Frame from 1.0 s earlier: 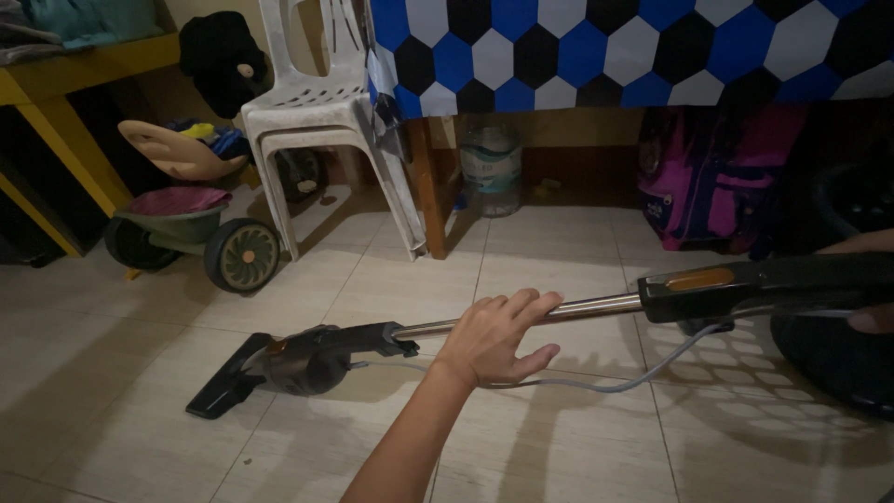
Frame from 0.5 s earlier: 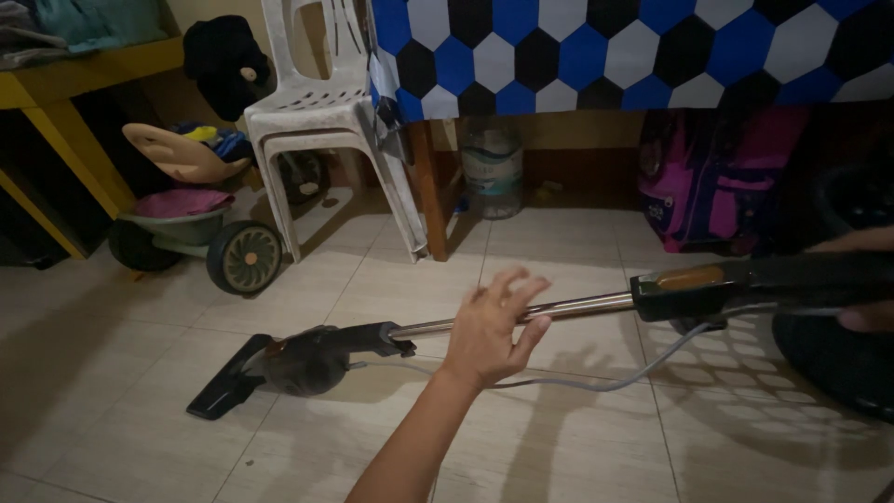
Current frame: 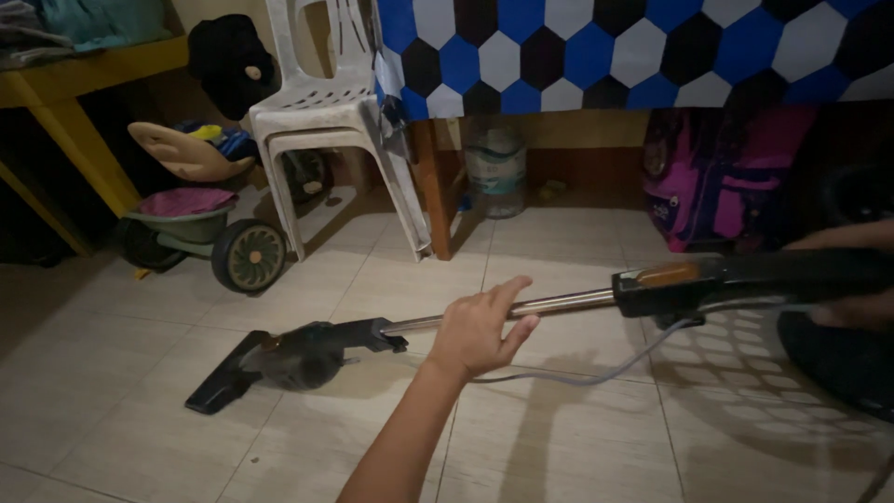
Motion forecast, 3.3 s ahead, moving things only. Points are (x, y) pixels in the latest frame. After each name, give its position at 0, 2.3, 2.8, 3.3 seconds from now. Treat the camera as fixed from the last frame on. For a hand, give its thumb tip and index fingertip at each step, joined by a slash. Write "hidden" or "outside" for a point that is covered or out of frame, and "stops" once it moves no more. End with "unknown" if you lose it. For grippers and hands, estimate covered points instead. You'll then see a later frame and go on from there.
black corded stick vacuum cleaner: (380, 331) (449, 265) (404, 246) (348, 233)
left hand: (535, 318)/(525, 280) (603, 277)/(595, 255) (492, 275)/(455, 239) (412, 319)/(394, 278)

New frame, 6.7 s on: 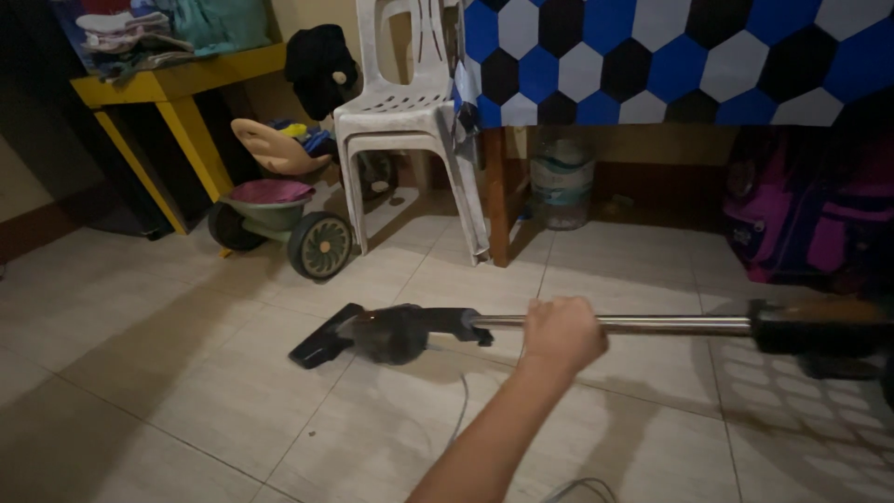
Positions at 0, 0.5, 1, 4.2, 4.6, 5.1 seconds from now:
black corded stick vacuum cleaner: (468, 323) (393, 318) (317, 313) hidden (473, 256) (440, 248)
left hand: (590, 329)/(579, 332) (498, 321)/(483, 315) (409, 345)/(394, 315) (555, 316)/(524, 249) (521, 318)/(502, 253) (469, 362)/(466, 307)

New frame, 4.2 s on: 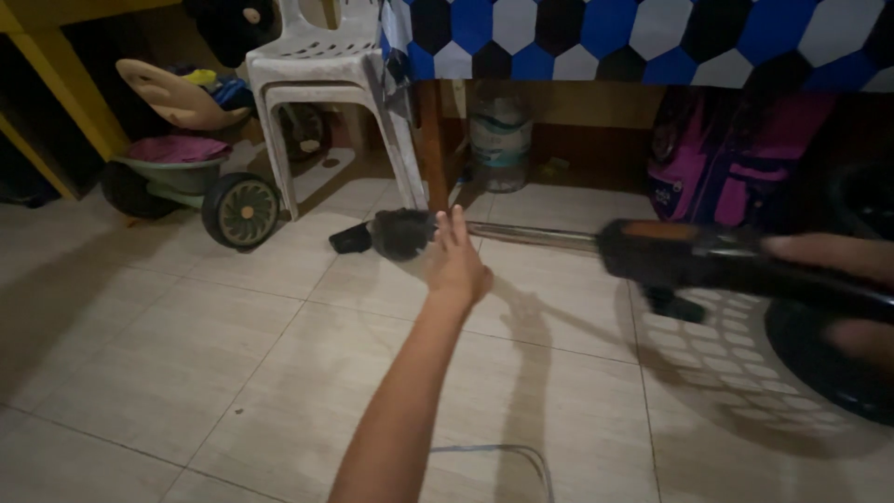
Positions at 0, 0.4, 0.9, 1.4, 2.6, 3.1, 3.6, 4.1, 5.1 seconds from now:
black corded stick vacuum cleaner: hidden (389, 208) (355, 203) (363, 208) hidden (383, 215) (377, 208) (410, 229) (413, 221)
left hand: (485, 272)/(452, 204) (451, 276)/(429, 209) (400, 325)/(395, 268) (393, 331)/(391, 281) (417, 325)/(410, 293) (412, 331)/(404, 299) (415, 326)/(407, 295) (418, 327)/(411, 286) (415, 343)/(407, 298)

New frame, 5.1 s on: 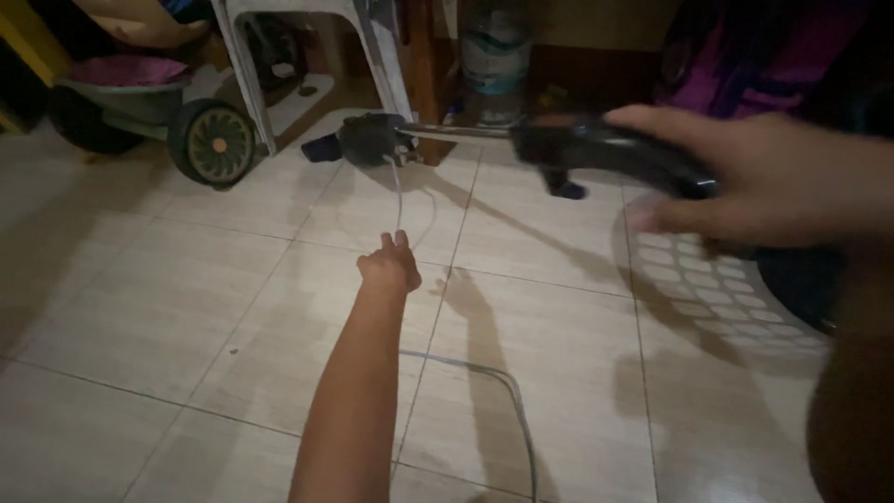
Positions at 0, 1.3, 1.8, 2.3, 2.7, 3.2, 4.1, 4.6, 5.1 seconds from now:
black corded stick vacuum cleaner: (402, 130) (429, 148) (432, 145) (435, 142) (378, 127) (363, 120) (382, 124) (399, 130) (383, 129)
left hand: (404, 272)/(395, 228) (409, 267)/(395, 235) (501, 244)/(463, 234) (485, 233)/(491, 240) (489, 214)/(500, 216) (489, 213)/(502, 210) (526, 187)/(503, 176) (570, 205)/(582, 205) (433, 218)/(433, 221)
right hand: (653, 223)/(624, 118) (784, 254)/(718, 150) unknown

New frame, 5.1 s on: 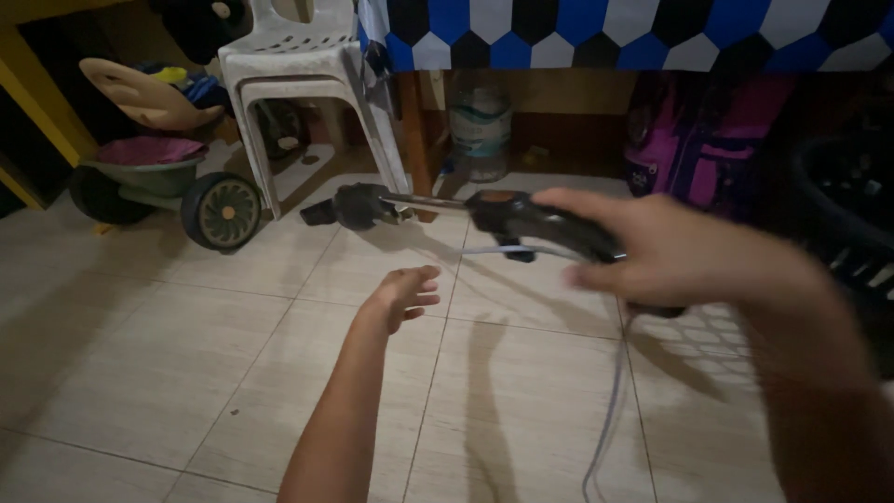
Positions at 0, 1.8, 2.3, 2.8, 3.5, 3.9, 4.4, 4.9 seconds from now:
black corded stick vacuum cleaner: (391, 198) (503, 265) (438, 291) (327, 286) (223, 280) (307, 270) (412, 281) (322, 266)
left hand: (437, 270)/(437, 272) (588, 277)/(574, 274) (510, 292)/(502, 290) (398, 283)/(386, 279) (359, 290)/(337, 256) (439, 271)/(434, 237) (585, 274)/(588, 243) (452, 255)/(457, 231)

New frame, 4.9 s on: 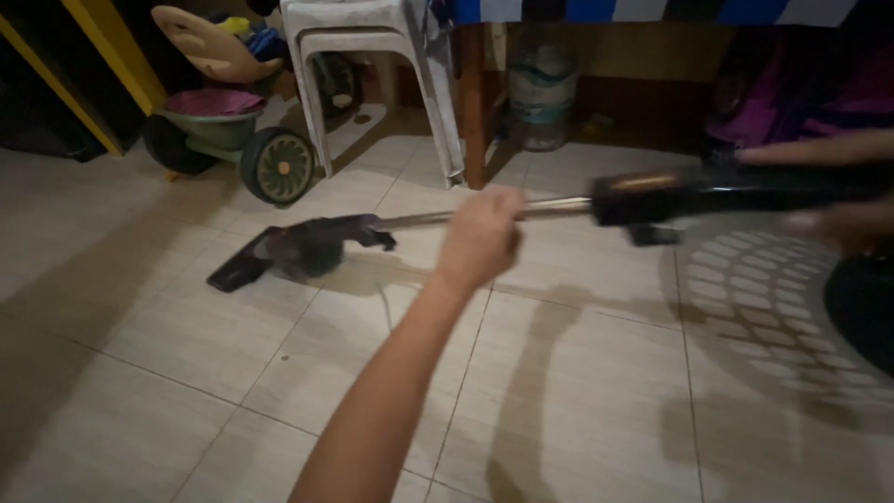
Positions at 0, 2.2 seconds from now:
black corded stick vacuum cleaner: (374, 226) (471, 191)
left hand: (507, 227)/(516, 202) (522, 204)/(497, 164)

